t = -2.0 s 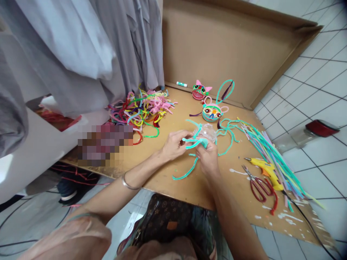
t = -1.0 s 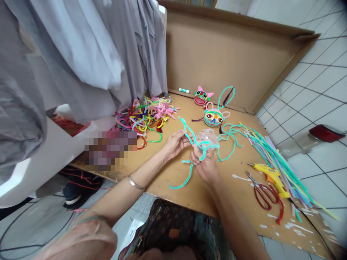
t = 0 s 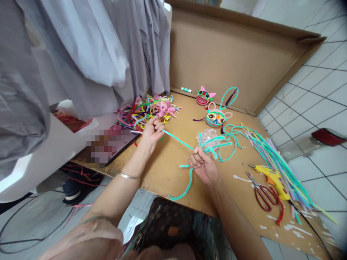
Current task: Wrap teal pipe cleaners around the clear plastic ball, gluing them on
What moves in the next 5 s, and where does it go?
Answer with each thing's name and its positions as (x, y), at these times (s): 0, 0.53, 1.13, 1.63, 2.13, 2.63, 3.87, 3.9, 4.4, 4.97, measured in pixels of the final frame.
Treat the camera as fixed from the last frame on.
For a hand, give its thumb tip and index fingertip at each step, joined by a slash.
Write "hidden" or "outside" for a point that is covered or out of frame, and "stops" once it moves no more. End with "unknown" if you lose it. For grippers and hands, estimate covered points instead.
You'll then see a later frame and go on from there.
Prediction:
bunch of teal pipe cleaners: (197, 152) (198, 157) (209, 156) (195, 160) (192, 153) (184, 159) (189, 159) (189, 159) (190, 159) (184, 150)
left hand: (158, 118)/(155, 121) (153, 115)/(151, 118) (171, 117)/(173, 121) (191, 130)/(192, 134) (190, 131)/(194, 134) (184, 126)/(182, 132) (192, 136)/(193, 134) (192, 138)/(194, 133) (194, 132)/(196, 134) (180, 118)/(178, 130)
right hand: (199, 147)/(196, 154) (196, 159)/(192, 165) (209, 150)/(202, 156) (201, 143)/(200, 151) (199, 145)/(200, 152) (198, 145)/(196, 152) (194, 150)/(190, 156) (195, 150)/(191, 155) (196, 149)/(192, 155) (190, 149)/(187, 156)

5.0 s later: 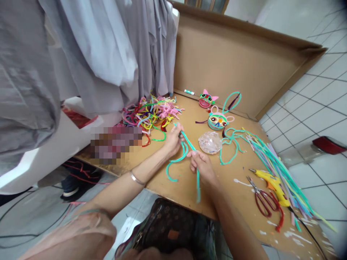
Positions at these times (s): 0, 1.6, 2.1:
bunch of teal pipe cleaners: (186, 152) (208, 164) (204, 163)
left hand: (183, 120)/(180, 131) (187, 114)/(186, 116) (206, 133)/(206, 138)
right hand: (192, 151)/(188, 158) (209, 145)/(204, 152) (203, 146)/(199, 152)

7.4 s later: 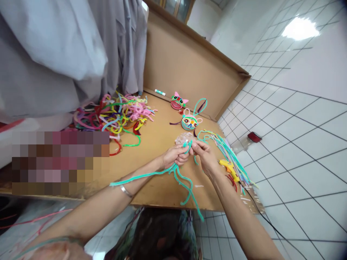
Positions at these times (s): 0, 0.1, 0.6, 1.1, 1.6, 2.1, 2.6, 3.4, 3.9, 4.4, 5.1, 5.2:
bunch of teal pipe cleaners: (175, 167) (175, 167) (175, 168) (180, 170) (180, 166) (180, 167) (182, 165) (171, 156) (176, 176) (177, 175) (178, 174) (181, 174)
single teal pipe cleaner: (191, 173) (190, 181) hidden hidden hidden hidden hidden hidden hidden hidden hidden hidden
single teal pipe cleaner: hidden hidden hidden (220, 133) (220, 133) (216, 137) (241, 138) (187, 185) (204, 184) (193, 182) (200, 191) (203, 197)
left hand: (191, 147)/(190, 154) (191, 147)/(189, 155) (192, 151)/(187, 159) (193, 153)/(187, 162) (192, 149)/(184, 159) (191, 148)/(184, 158) (193, 149)/(193, 155) (173, 134)/(177, 138) (188, 156)/(186, 164) unknown
right hand: (192, 142)/(190, 149) (190, 143)/(190, 148) (190, 148)/(190, 151) (202, 137)/(201, 142) unknown

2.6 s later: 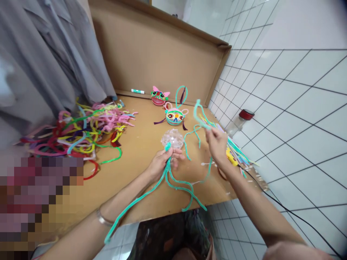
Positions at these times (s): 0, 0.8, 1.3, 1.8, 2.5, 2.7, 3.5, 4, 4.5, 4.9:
bunch of teal pipe cleaners: (168, 168) (157, 159) (167, 180) (167, 179) (168, 177) (169, 178) (167, 184) (167, 184) (165, 191) (170, 186)
single teal pipe cleaner: (208, 131) (168, 196) (168, 206) (171, 192) (168, 213) (175, 218) (153, 222) (165, 186) hidden hidden
left hand: (176, 147)/(180, 153) (154, 135)/(160, 139) (176, 155)/(176, 163) unknown
right hand: (206, 128)/(201, 135) (189, 213)/(199, 230) (184, 171)/(182, 175) (173, 164)/(174, 168) (185, 181)/(186, 185) (178, 189)/(180, 191) (182, 161)/(177, 159) (179, 155)/(176, 162) (174, 159)/(171, 163) (176, 151)/(174, 155)

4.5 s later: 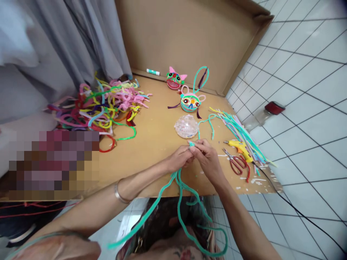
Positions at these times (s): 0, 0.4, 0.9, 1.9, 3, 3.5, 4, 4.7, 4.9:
bunch of teal pipe cleaners: (178, 176) (184, 172) (179, 164) (190, 168) (184, 160) (184, 156) (184, 161) (182, 157) (182, 154)
clear plastic ball: (186, 126) (186, 126) (186, 126) (186, 126) (187, 125) (176, 117) stops
single teal pipe cleaner: (206, 121) (206, 121) (206, 121) (206, 121) (206, 121) (206, 121) (202, 125) (195, 134) (185, 138)
left hand: (199, 151)/(190, 157) (198, 146)/(187, 156) (188, 130)/(185, 139) (188, 134)/(185, 140) (185, 134)/(182, 144) (184, 132)/(181, 142) (186, 134)/(184, 142) (182, 131)/(184, 137) (180, 129)/(183, 134)
right hand: (190, 146)/(186, 150) (195, 138)/(190, 142) (169, 171)/(169, 170) (195, 178)/(189, 188) (182, 130)/(186, 114) (178, 121)/(183, 105) unknown

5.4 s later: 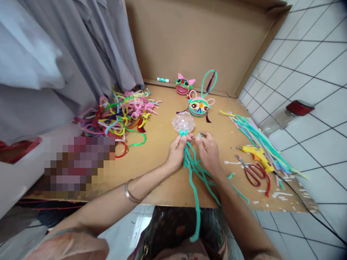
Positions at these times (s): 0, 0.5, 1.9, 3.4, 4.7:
bunch of teal pipe cleaners: (190, 160) (189, 168) (190, 168) (198, 177) (242, 145)
left hand: (186, 136)/(188, 141) (190, 139)/(190, 143) (194, 143)/(194, 155) (186, 136)/(186, 143) (196, 145)/(196, 146)
right hand: (197, 136)/(191, 140) (189, 139)/(183, 137) (194, 142)/(196, 143) (210, 197)/(203, 205) (238, 127)/(236, 129)

